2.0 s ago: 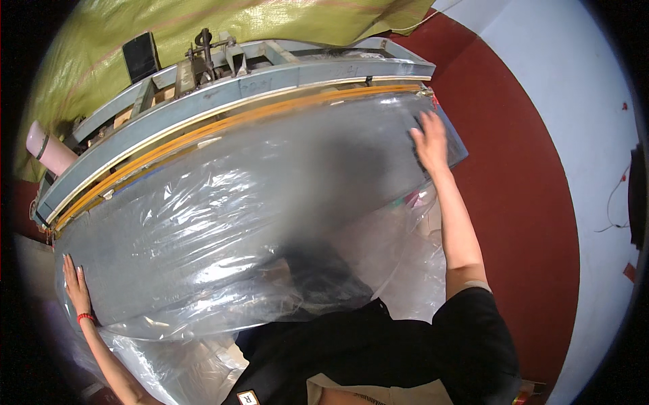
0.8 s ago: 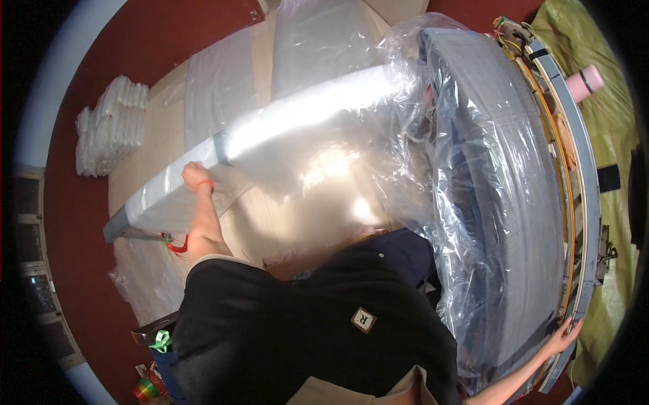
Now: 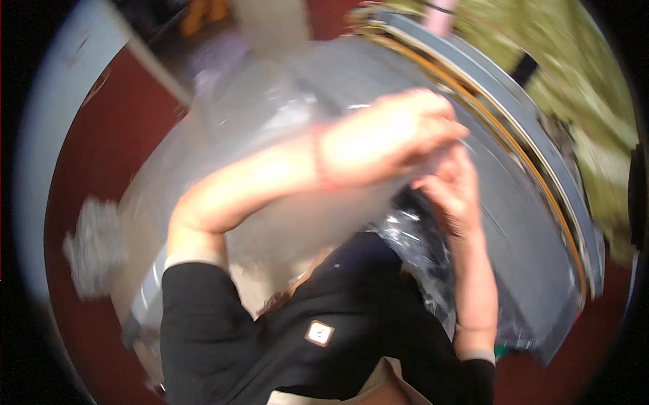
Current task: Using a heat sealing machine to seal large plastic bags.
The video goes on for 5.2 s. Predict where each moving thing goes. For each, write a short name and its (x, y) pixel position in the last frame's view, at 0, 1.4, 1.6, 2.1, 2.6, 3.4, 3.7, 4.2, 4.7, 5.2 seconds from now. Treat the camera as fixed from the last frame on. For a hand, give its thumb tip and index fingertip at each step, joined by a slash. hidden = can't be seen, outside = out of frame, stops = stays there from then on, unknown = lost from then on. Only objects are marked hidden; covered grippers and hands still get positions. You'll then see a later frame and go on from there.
large clear plastic bag: (294, 197) (504, 270) (504, 265) (494, 251) (438, 224) (383, 209) (394, 217) (490, 233) (491, 228) (496, 227)
left hand: (421, 137)/(454, 124) (440, 129)/(433, 133) (439, 128)/(431, 131) (429, 130)/(423, 130) (294, 88)/(293, 90) (376, 81)/(368, 77) (397, 89)/(391, 83) (389, 45)/(390, 50) (381, 45)/(378, 46) (377, 42)/(377, 44)
right hand: (424, 184)/(430, 136) (548, 335)/(543, 345) (564, 308)/(564, 317) (565, 285)/(565, 290) (566, 291)/(571, 294) (566, 326)/(565, 328) (556, 364)/(557, 362) (575, 323)/(574, 323) (580, 291)/(579, 295) (589, 294)/(585, 293)

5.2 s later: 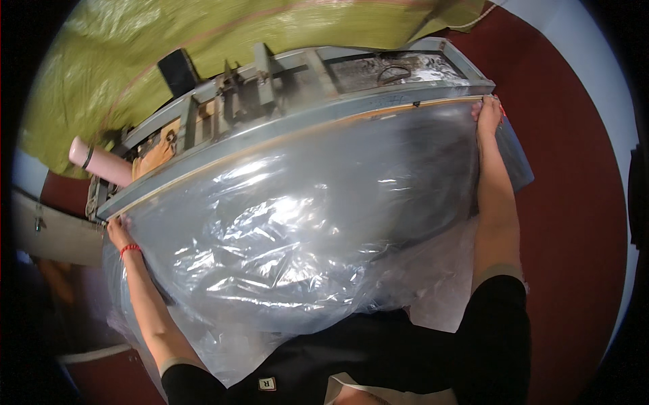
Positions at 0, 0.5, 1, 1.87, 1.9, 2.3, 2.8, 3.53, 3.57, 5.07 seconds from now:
large clear plastic bag: (304, 228) (252, 272) (230, 290) (235, 297) (236, 294) (278, 258) (263, 274) (295, 225) (295, 225) (232, 291)
left hand: (115, 214)/(117, 213) (133, 235)/(133, 233) (134, 258)/(121, 255) (85, 291)/(84, 290) (88, 285)/(85, 285) (155, 250)/(148, 237) (150, 223)/(143, 222) (116, 206)/(119, 214) (116, 206)/(119, 214) (135, 272)/(127, 268)
right hand: (486, 96)/(482, 98) (526, 134)/(528, 133) (194, 227)/(202, 218) (519, 155)/(522, 160) (521, 157)/(524, 161) (523, 166)/(525, 168) (546, 177)/(545, 178) (478, 101)/(480, 106) (478, 101)/(480, 105) (180, 239)/(186, 232)

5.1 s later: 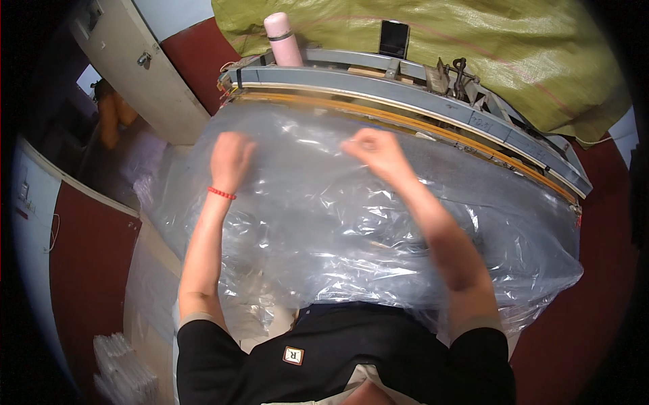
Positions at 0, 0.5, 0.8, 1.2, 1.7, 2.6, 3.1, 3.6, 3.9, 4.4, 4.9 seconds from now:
large clear plastic bag: (345, 223) (390, 248) (429, 253) (398, 232) (377, 242) (394, 232) (415, 223) (427, 214) (431, 214) (429, 223) (423, 235)
left hand: (250, 148)/(245, 139) (356, 206)/(356, 178) (479, 227)/(479, 222) (273, 100)/(272, 100) (309, 180)/(305, 150) (318, 128)/(314, 123) (286, 91)/(289, 96) (280, 96)/(279, 101) (269, 97)/(271, 101) (312, 115)/(310, 125) (408, 154)/(403, 156)
right hand: (346, 147)/(350, 147) (538, 213)/(537, 215) (551, 227)/(550, 228) (573, 256)/(571, 258) (570, 255)/(570, 258) (572, 257)/(571, 259) (583, 229)/(581, 226) (565, 194)/(564, 199) (572, 194)/(572, 196) (583, 239)/(583, 242) (491, 181)/(500, 155)

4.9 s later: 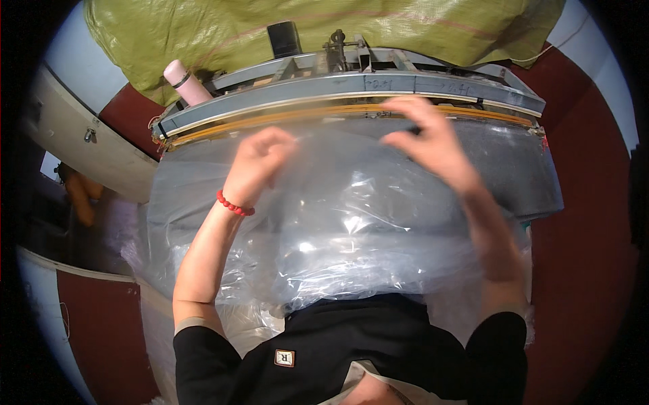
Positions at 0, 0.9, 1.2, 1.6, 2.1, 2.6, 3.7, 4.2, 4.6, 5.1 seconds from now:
large clear plastic bag: (340, 218) (323, 222) (324, 230) (331, 214) (404, 230) (425, 247) (332, 224) (327, 215) (344, 208) (361, 192)
left hand: (295, 146)/(291, 149) (232, 253)/(231, 242) (209, 195)/(200, 183) (181, 163)/(172, 160) (477, 193)/(475, 194) (495, 245)/(499, 244) (232, 176)/(229, 155) (249, 145)/(244, 140) (225, 130)/(225, 131) (206, 129)/(206, 135)
right hand: (396, 138)/(397, 108) (538, 141)/(534, 142) (554, 165)/(556, 170) (553, 169)/(554, 171) (550, 163)/(546, 169) (548, 161)/(544, 166) (556, 166)/(552, 171) (583, 188)/(580, 184) (578, 166)/(574, 163) (520, 118)/(519, 124)

